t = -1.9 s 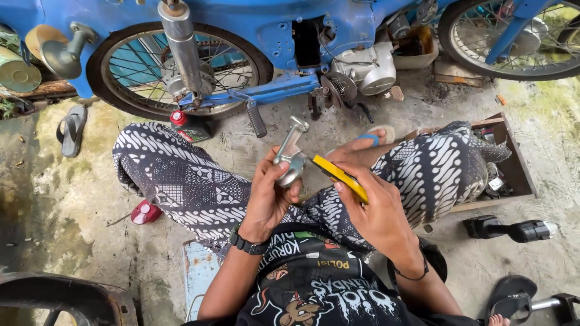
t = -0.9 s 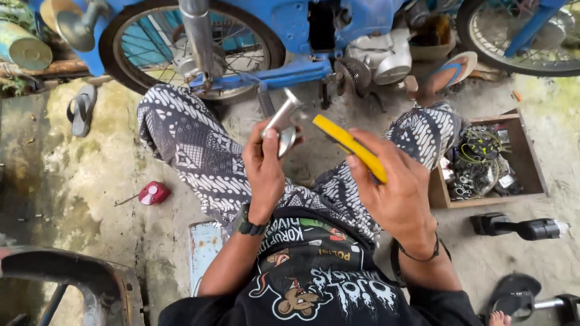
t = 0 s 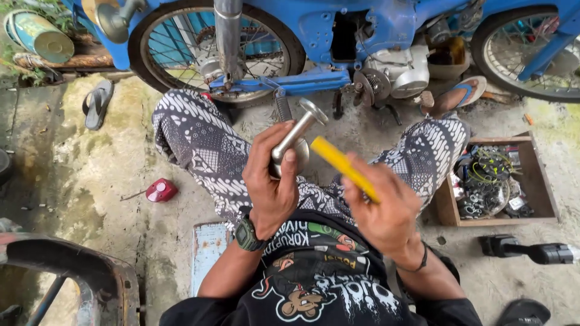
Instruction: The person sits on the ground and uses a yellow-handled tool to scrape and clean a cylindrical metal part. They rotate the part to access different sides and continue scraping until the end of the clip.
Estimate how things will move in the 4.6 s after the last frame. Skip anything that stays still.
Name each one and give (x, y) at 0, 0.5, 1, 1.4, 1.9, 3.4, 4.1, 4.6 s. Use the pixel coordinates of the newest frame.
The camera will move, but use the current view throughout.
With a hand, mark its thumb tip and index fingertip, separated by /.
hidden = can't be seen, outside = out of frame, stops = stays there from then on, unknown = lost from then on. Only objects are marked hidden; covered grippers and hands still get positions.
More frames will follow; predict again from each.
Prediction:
silver metal turn-signal stalk: (294, 135) (297, 129) (297, 131) (302, 132) (305, 131) (303, 132) stops
yellow utility knife: (345, 168) (362, 157) (358, 165) (350, 180) (354, 177) (363, 173) (354, 170) (357, 167)
left hand: (290, 149)/(290, 127) (296, 149)/(288, 122) (298, 155)/(290, 125) (297, 156)/(292, 128) (301, 155)/(295, 128) (304, 156)/(296, 136) (301, 150)/(292, 141) (300, 149)/(290, 142)
right hand: (350, 181)/(350, 158) (359, 167)/(364, 142) (354, 172)/(358, 150) (348, 198)/(354, 173) (354, 196)/(360, 169) (358, 188)/(368, 165) (352, 188)/(360, 163) (358, 178)/(363, 155)

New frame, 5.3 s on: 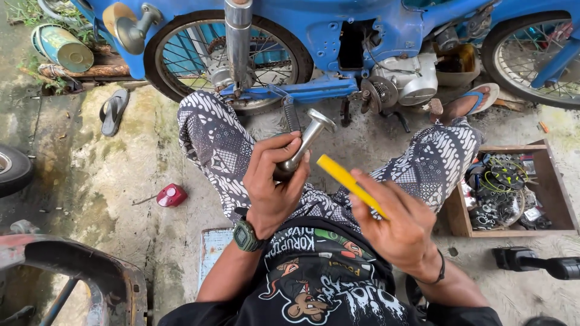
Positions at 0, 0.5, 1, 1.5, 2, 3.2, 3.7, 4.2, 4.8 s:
yellow utility knife: (352, 186) (340, 193) (343, 190) (345, 188) (349, 182) (353, 177) (363, 173) (365, 170) (337, 195)
right hand: (354, 196)/(352, 172) (340, 210)/(343, 186) (343, 210)/(347, 185) (349, 209)/(352, 182) (354, 205)/(359, 177) (355, 199)/(361, 172) (365, 192)/(372, 166) (362, 190)/(371, 163) (342, 214)/(344, 187)

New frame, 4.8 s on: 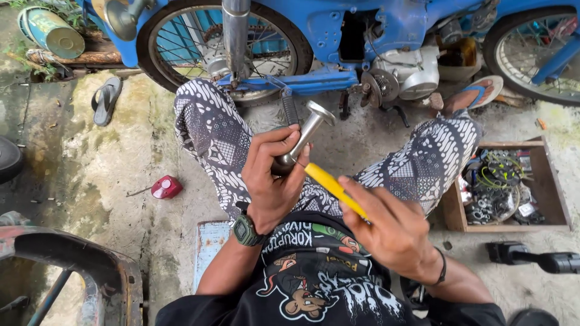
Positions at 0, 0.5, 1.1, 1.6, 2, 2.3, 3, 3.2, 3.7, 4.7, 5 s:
yellow utility knife: (337, 190) (345, 179) (343, 177) (341, 179) (346, 171) (346, 170) (367, 159) (361, 159) (359, 163) (367, 163) (353, 178)
left hand: (308, 147)/(295, 143) (302, 147)/(290, 139) (306, 149)/(297, 136) (307, 153)/(297, 135) (299, 148)/(291, 133) (294, 151)/(287, 135) (304, 149)/(300, 128) (300, 149)/(295, 129) (299, 152)/(293, 134) (311, 153)/(305, 135) (313, 156)/(308, 140)
right hand: (341, 210)/(344, 183) (348, 203)/(351, 174) (347, 197)/(346, 170) (344, 195)/(342, 172) (351, 194)/(349, 164) (350, 187)/(348, 162) (368, 171)/(369, 145) (364, 175)/(363, 147) (361, 183)/(362, 155) (368, 182)/(377, 155) (357, 192)/(358, 168)

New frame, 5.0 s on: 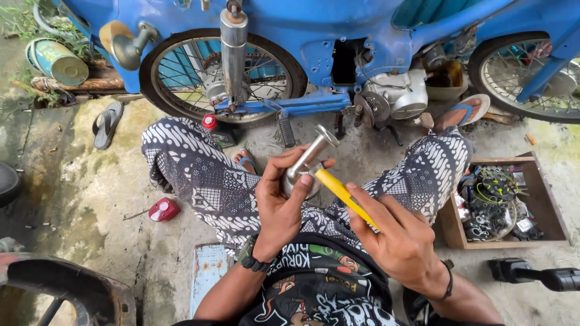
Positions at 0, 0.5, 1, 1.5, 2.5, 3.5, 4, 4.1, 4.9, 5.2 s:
yellow utility knife: (347, 197) (348, 192) (356, 186) (364, 185) (370, 183) (351, 199) (348, 204) (369, 183) (344, 208) (357, 194)
left hand: (308, 177)/(302, 162) (309, 176)/(301, 157) (310, 176)/(302, 161) (312, 178)/(306, 168) (314, 179)/(304, 170) (311, 178)/(295, 175) (312, 181)/(293, 175) stops
right hand: (352, 210)/(351, 188) (351, 214)/(354, 187) (359, 205)/(364, 180) (365, 207)/(373, 179) (368, 202)/(377, 175) (360, 213)/(358, 188) (355, 221)/(355, 195) (370, 197)/(376, 173) (350, 223)/(348, 194) (363, 218)/(368, 188)

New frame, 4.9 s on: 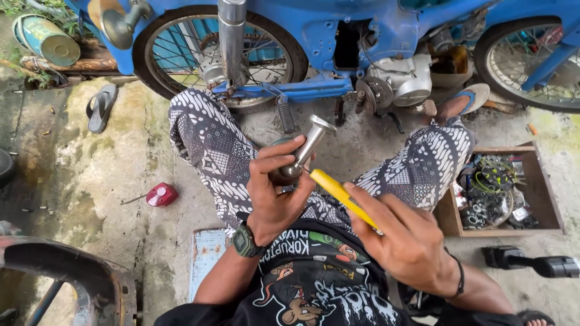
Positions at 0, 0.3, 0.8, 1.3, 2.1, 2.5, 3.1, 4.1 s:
yellow utility knife: (344, 198) (358, 185) (371, 180) (367, 180) (346, 197) (354, 187) (354, 181) (384, 171)
left hand: (309, 169)/(289, 161) (307, 170)/(290, 166) (310, 173)/(294, 170) (308, 171)/(289, 162) (309, 169)/(290, 166) (308, 169)/(291, 165) (307, 165)/(293, 164) (296, 155)/(291, 138)
right hand: (351, 214)/(349, 185) (363, 209)/(369, 179) (371, 197)/(377, 170) (368, 202)/(375, 175) (353, 212)/(350, 185) (355, 207)/(362, 179) (355, 204)/(361, 175) (385, 176)/(390, 157)

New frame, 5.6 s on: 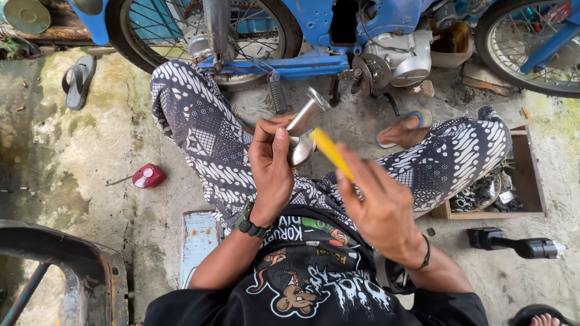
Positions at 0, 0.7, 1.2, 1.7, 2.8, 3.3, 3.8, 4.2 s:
silver metal turn-signal stalk: (299, 124) (297, 127) (298, 129) (301, 131) (302, 127) (322, 122) (326, 117) (322, 116)
yellow utility knife: (335, 157) (338, 151) (336, 155) (349, 151) (341, 156) (375, 146) (405, 155) (400, 152)
left hand: (275, 130)/(282, 137) (278, 130)/(282, 139) (279, 131)/(283, 140) (284, 132)/(284, 140) (301, 142)/(290, 136) (315, 134)/(311, 130) (313, 131)/(313, 126) (308, 129)/(307, 124)
right hand: (343, 177)/(338, 148) (345, 173)/(341, 145) (343, 177)/(340, 149) (353, 163)/(349, 138) (348, 176)/(343, 148) (376, 158)/(383, 133) (406, 159)/(425, 152) (407, 156)/(421, 147)

